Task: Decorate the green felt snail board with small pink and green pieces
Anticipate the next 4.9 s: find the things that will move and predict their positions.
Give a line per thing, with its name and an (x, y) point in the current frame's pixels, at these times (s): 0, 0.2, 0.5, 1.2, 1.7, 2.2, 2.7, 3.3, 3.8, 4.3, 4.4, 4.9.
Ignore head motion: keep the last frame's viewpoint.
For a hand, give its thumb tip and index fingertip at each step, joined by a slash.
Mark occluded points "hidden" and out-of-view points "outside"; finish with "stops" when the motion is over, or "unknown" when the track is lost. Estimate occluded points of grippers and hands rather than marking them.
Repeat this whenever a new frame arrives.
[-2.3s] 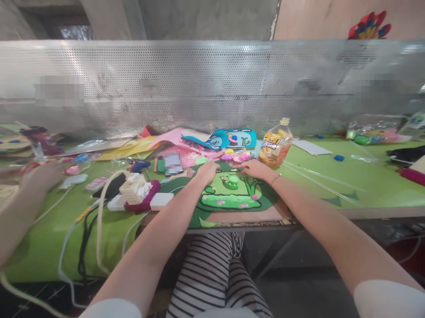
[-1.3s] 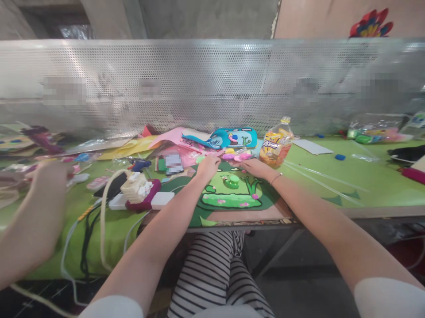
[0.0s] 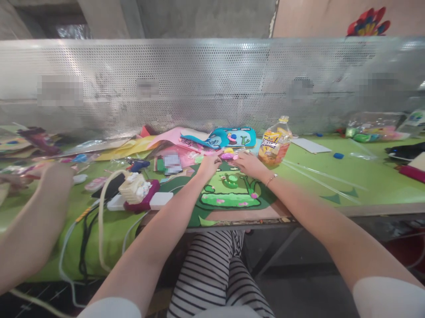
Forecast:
right hand: (234, 165)/(233, 165) (235, 165)/(230, 165) (233, 167)/(227, 166) stops

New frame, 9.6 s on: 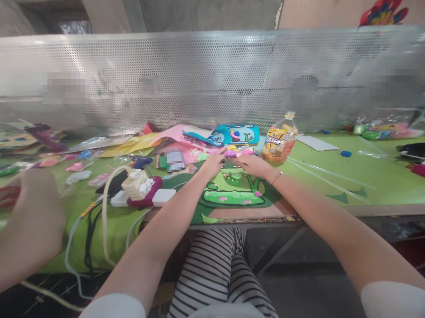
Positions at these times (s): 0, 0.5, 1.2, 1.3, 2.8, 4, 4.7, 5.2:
right hand: (237, 164)/(230, 163) (238, 163)/(232, 162) (238, 163)/(236, 166) (238, 163)/(236, 166) (237, 164)/(235, 166) (231, 186)/(238, 188) (230, 188)/(237, 190) (228, 191)/(235, 193)

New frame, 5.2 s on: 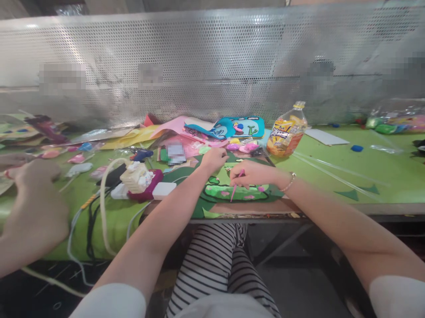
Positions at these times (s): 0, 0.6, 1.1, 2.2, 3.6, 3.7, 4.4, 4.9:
right hand: (231, 185)/(237, 188) (224, 193)/(236, 196) (223, 193)/(237, 195) (225, 193)/(238, 195) (225, 191)/(236, 196) stops

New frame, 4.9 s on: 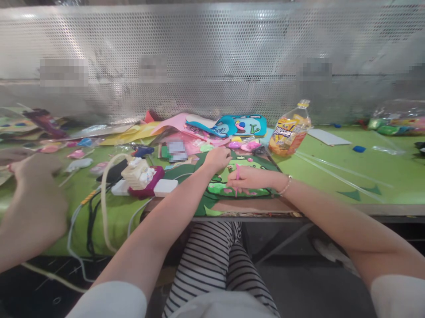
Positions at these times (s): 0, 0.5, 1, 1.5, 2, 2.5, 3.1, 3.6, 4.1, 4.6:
pink sculpting stick: (237, 179) (245, 166) (254, 145) hidden hidden hidden hidden hidden hidden hidden
left hand: (231, 158)/(229, 159) (229, 157)/(229, 157) (230, 152)/(231, 150) (235, 156)/(233, 156) (235, 157)/(232, 159) (235, 156)/(234, 157) stops
right hand: (227, 186)/(236, 192) (234, 161)/(244, 172) (244, 145)/(246, 152) (241, 150)/(238, 153) (239, 153)/(239, 157) (238, 151)/(241, 158) (241, 149)/(241, 156) (240, 150)/(239, 155) (241, 151)/(239, 156) (238, 153)/(239, 158)

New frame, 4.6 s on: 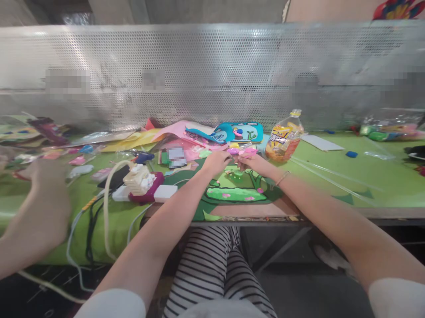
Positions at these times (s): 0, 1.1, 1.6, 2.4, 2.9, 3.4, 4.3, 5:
left hand: (230, 160)/(231, 161) (228, 158)/(226, 163) (221, 160)/(228, 153) (225, 158)/(229, 158) (228, 160)/(229, 163) (226, 161)/(228, 162) (231, 161)/(228, 166) (231, 164)/(229, 165)
right hand: (236, 159)/(237, 164) (242, 158)/(243, 162) (242, 155)/(244, 161) (241, 155)/(246, 163) (241, 156)/(245, 164) (240, 158)/(245, 166) stops

